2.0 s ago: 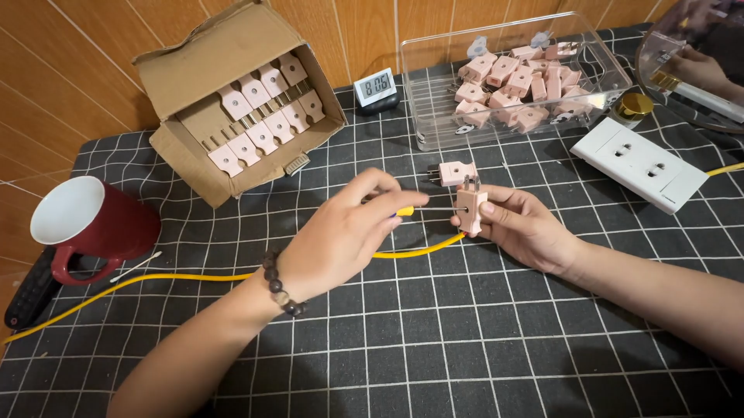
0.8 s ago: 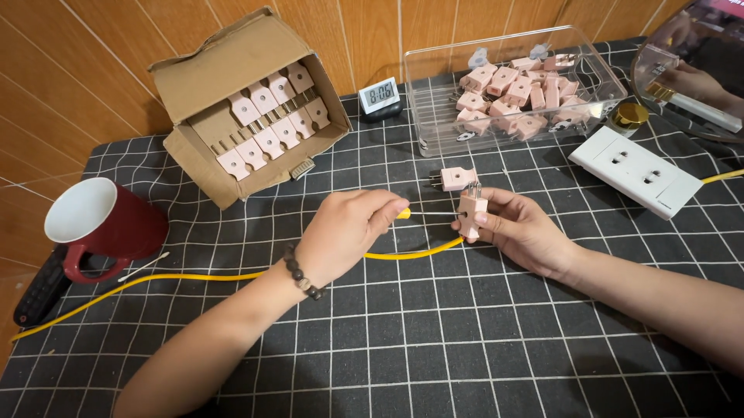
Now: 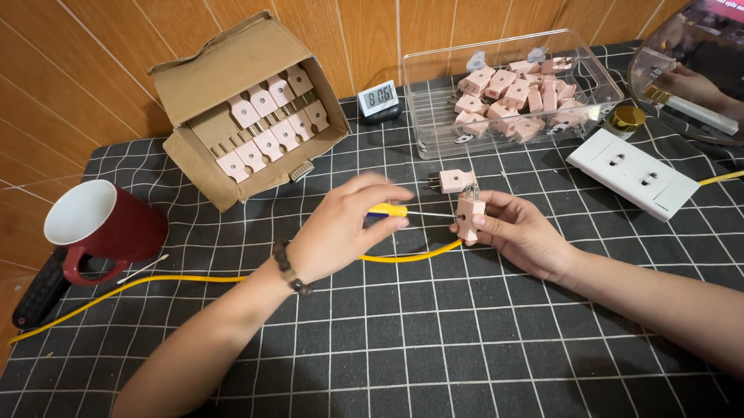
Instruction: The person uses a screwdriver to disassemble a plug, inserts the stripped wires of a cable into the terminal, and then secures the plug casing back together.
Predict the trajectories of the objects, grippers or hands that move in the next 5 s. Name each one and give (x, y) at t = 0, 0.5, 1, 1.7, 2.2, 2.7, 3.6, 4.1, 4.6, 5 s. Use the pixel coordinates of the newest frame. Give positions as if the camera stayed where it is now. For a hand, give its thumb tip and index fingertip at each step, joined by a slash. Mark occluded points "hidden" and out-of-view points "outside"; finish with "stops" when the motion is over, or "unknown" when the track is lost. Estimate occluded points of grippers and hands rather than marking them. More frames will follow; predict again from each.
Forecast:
yellow and blue screwdriver: (400, 211) (401, 212) (398, 210) (403, 216) (424, 261) (416, 251) (422, 263) (434, 264) (411, 215) (410, 216)
yellow cable with stripped wires: (230, 280) (230, 280) (230, 280) (240, 275) (244, 273) (242, 276) (246, 276) (250, 278) (243, 282) (241, 282)
pink plug casing base half: (474, 217) (479, 214) (475, 214) (470, 213) (475, 218) (520, 185) (540, 181) stops
pink plug casing cover half: (465, 216) (472, 212) (468, 212) (453, 206) (454, 209) (514, 182) (553, 179) stops
metal plug prong with terminal: (475, 192) (489, 191) (488, 190) (480, 192) (479, 196) (451, 166) (465, 186) (485, 205) (486, 213) (485, 212)
metal plug prong with terminal: (468, 190) (485, 190) (483, 190) (475, 190) (473, 194) (505, 261) stops
left hand: (403, 217)/(410, 194) (395, 195)/(400, 197) (392, 203)/(383, 205) (400, 213)/(389, 213) (413, 260)/(417, 248) (412, 251)/(418, 233) (417, 259)/(426, 244) (439, 280)/(441, 236) (401, 220)/(421, 211) (401, 222)/(417, 214)
right hand: (470, 220)/(456, 200) (480, 207)/(462, 204) (477, 204)/(455, 200) (477, 202)/(454, 201) (485, 203)/(457, 199) (491, 183)/(484, 184) (483, 210)/(476, 188) (489, 199)/(471, 200) (491, 207)/(477, 206) (490, 206)/(477, 204)

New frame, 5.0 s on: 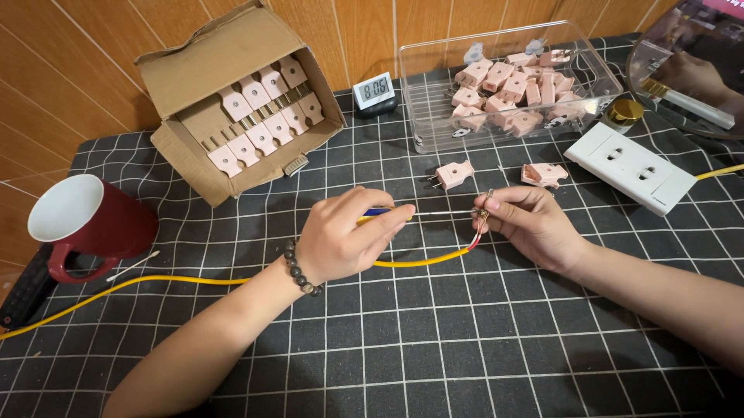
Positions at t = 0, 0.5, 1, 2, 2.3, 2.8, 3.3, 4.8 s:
yellow and blue screwdriver: (408, 214) (410, 214) (403, 213) (418, 255) (420, 260) (416, 228) (434, 294) (426, 286)
yellow cable with stripped wires: (236, 281) (237, 282) (238, 280) (238, 276) (238, 273) (232, 261) (233, 258) (233, 269)
pink plug casing base half: (537, 175) (537, 175) (537, 175) (537, 175) (537, 175) (537, 175) (537, 175) (490, 252)
metal plug prong with terminal: (484, 209) (483, 212) (484, 208) (488, 202) (492, 199) (482, 222) (471, 271) (477, 253)
left hand: (399, 220)/(416, 211) (397, 219)/(414, 211) (395, 203)/(399, 204) (400, 249)/(409, 239) (403, 250)/(407, 245) (424, 219)/(417, 210) (451, 261)/(467, 256) (458, 252)/(471, 250)
right hand: (489, 203)/(475, 201) (488, 207)/(478, 206) (489, 204)/(480, 201) (503, 186)/(488, 187) (506, 186)/(493, 182) (483, 218)/(474, 215) (471, 266)/(459, 263) (471, 267)/(459, 272)

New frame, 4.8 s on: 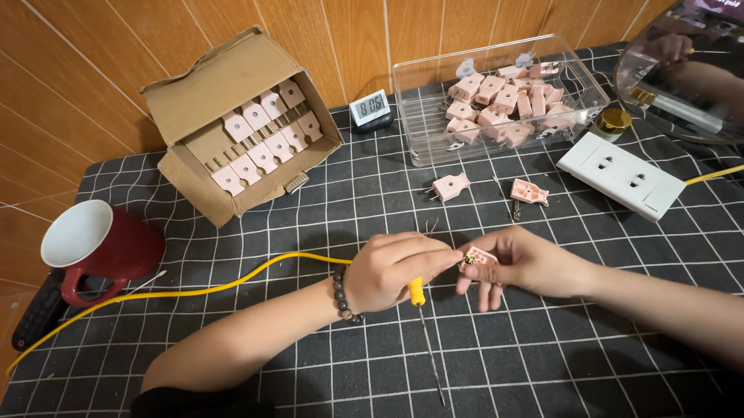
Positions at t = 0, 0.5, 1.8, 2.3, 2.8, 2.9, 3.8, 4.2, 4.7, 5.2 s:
yellow and blue screwdriver: (417, 295) (423, 301) (335, 313) (465, 192) (402, 216) (406, 216) (429, 254) (435, 259) stops
yellow cable with stripped wires: (227, 287) (169, 316) (148, 328) (308, 224) (239, 268) stops
pink plug casing base half: (479, 260) (474, 264) (478, 252) (473, 248) (481, 242) (485, 240) (487, 235) stops
metal plug prong with terminal: (467, 260) (471, 266) (466, 241) (463, 237) (476, 231) (479, 230) stops
left hand: (448, 261)/(461, 259) (450, 271)/(460, 268) (309, 302)/(311, 308) (451, 187)/(459, 170) (409, 220)/(404, 180) (414, 220)/(411, 187) (428, 258)/(433, 249) (434, 269)/(437, 252) (437, 265)/(442, 259) (449, 283)/(444, 240)
right hand: (464, 274)/(452, 280) (458, 283)/(449, 285) (466, 251)/(450, 262) (459, 243)/(444, 249) (466, 244)/(452, 237) (468, 243)/(455, 234) (471, 240)/(458, 227) (471, 243)/(460, 225) (473, 244)/(460, 231) (477, 243)/(467, 238)

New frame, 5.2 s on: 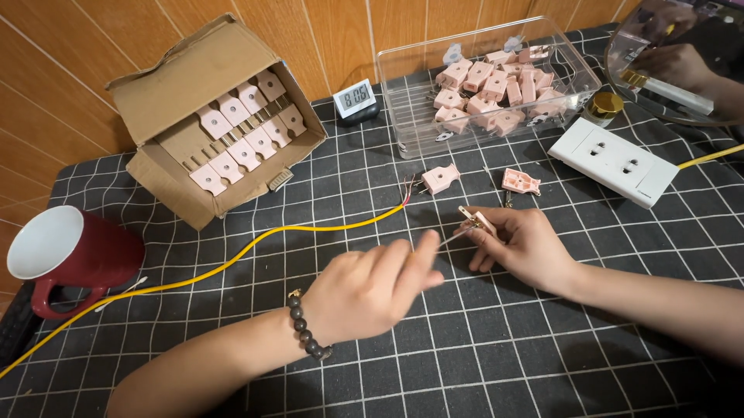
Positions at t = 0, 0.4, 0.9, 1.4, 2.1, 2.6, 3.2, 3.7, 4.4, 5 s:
yellow and blue screwdriver: (428, 252) (425, 251) (416, 230) (406, 220) (413, 232) (406, 228) (391, 218) (394, 223) (386, 223) (387, 222)
pink plug casing base half: (480, 225) (480, 227) (485, 205) (518, 177) (515, 190) (521, 184) (523, 183) (530, 171) (498, 201) (497, 195)
metal plug prong with terminal: (470, 217) (468, 219) (474, 197) (521, 165) (501, 177) (506, 177) (510, 173) (518, 162) (489, 186) (488, 181)
left hand: (439, 278)/(433, 235) (436, 274)/(426, 234) (409, 238)/(425, 226) (401, 219)/(411, 214) (409, 229)/(420, 226) (418, 243)/(420, 224) (406, 225)/(416, 234) (411, 232)/(416, 235) (404, 219)/(417, 226) (405, 220)/(416, 228)
right hand: (468, 235)/(458, 230) (468, 238)/(457, 226) (481, 219)/(470, 206) (514, 177)/(502, 195) (500, 190)/(495, 212) (504, 189)/(519, 204) (506, 189)/(529, 209) (515, 172)/(522, 190) (481, 196)/(484, 221) (483, 193)/(484, 214)

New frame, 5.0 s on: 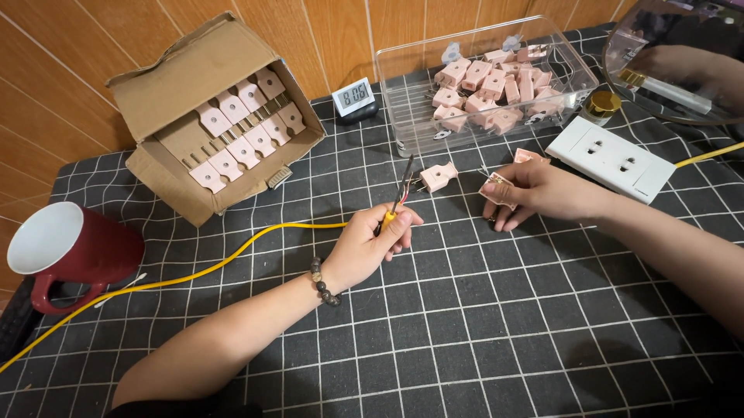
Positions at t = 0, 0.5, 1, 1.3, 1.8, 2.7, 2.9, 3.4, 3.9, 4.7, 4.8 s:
yellow and blue screwdriver: (389, 216) (382, 221) (389, 219) (384, 214) (401, 234) (395, 214) (382, 178) (396, 203) (394, 206) (401, 211) (399, 209)
pink plug casing base half: (498, 190) (477, 187) (459, 199) (444, 219) (444, 233) (445, 225) (454, 211) (458, 197) (454, 200) (449, 205) (450, 204)
metal plug prong with terminal: (489, 176) (475, 164) (461, 177) (436, 199) (437, 211) (439, 209) (452, 196) (461, 182) (457, 186) (451, 193) (453, 192)
metal plug prong with terminal: hidden (457, 218) (427, 220) (422, 214) (426, 214) (430, 215) (442, 199) (451, 183) (447, 187) (440, 194) (442, 193)
left hand: (407, 214)/(417, 222) (410, 213)/(424, 213) (415, 223)/(416, 212) (410, 216)/(414, 208) (409, 228)/(423, 228) (408, 219)/(420, 192) (383, 191)/(390, 145) (395, 206)/(401, 201) (394, 212)/(394, 209) (399, 220)/(396, 206) (396, 218)/(392, 206)
right hand: (484, 188)/(485, 209) (468, 172)/(455, 204) (458, 179)/(442, 204) (437, 203)/(434, 229) (430, 213)/(437, 246) (434, 220)/(436, 241) (448, 208)/(430, 220) (450, 193)/(441, 202) (447, 199)/(438, 207) (442, 206)/(435, 216) (444, 204)/(435, 213)

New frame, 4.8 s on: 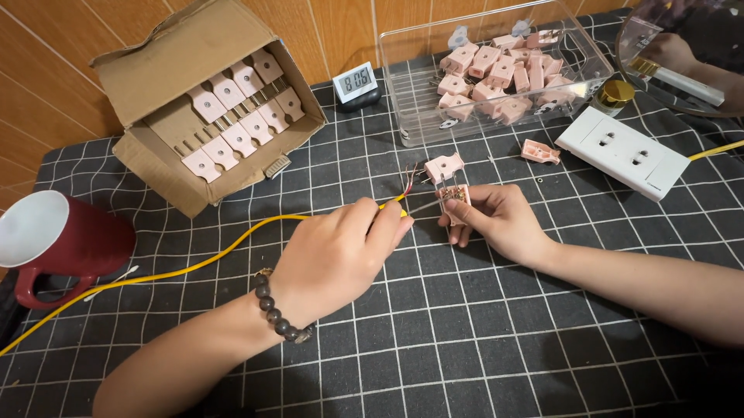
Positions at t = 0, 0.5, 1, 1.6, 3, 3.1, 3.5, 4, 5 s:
yellow and blue screwdriver: (403, 215) (408, 214) (399, 212) (343, 272) (344, 290) stops
pink plug casing base half: (455, 203) (454, 203) (467, 184) (552, 151) (462, 246) (458, 255) (450, 268) (445, 286) (444, 288)
pink plug casing cover half: (541, 152) (541, 152) (541, 152) (541, 152) (431, 253) (432, 259) (440, 265) (436, 281) (437, 286)
metal plug prong with terminal: (458, 190) (457, 190) (469, 168) (557, 135) (466, 224) (461, 233) hidden hidden hidden
metal plug prong with terminal: (446, 192) (446, 191) (458, 169) (544, 138) (454, 227) (448, 234) hidden hidden hidden
left hand: (400, 222)/(394, 208) (414, 232)/(410, 225) (399, 221)/(413, 211) (351, 275)/(354, 258) (429, 280)/(431, 238) (433, 287)/(431, 243) (436, 287)/(443, 261) (426, 286)/(417, 260) (432, 278)/(430, 279)
right hand: (448, 203)/(439, 213) (448, 203)/(440, 214) (458, 182)/(451, 195) (542, 144)/(527, 155) (460, 238)/(441, 250) (449, 247)/(433, 254) (461, 261)/(421, 252) (440, 300)/(424, 278) (492, 272)/(467, 246)

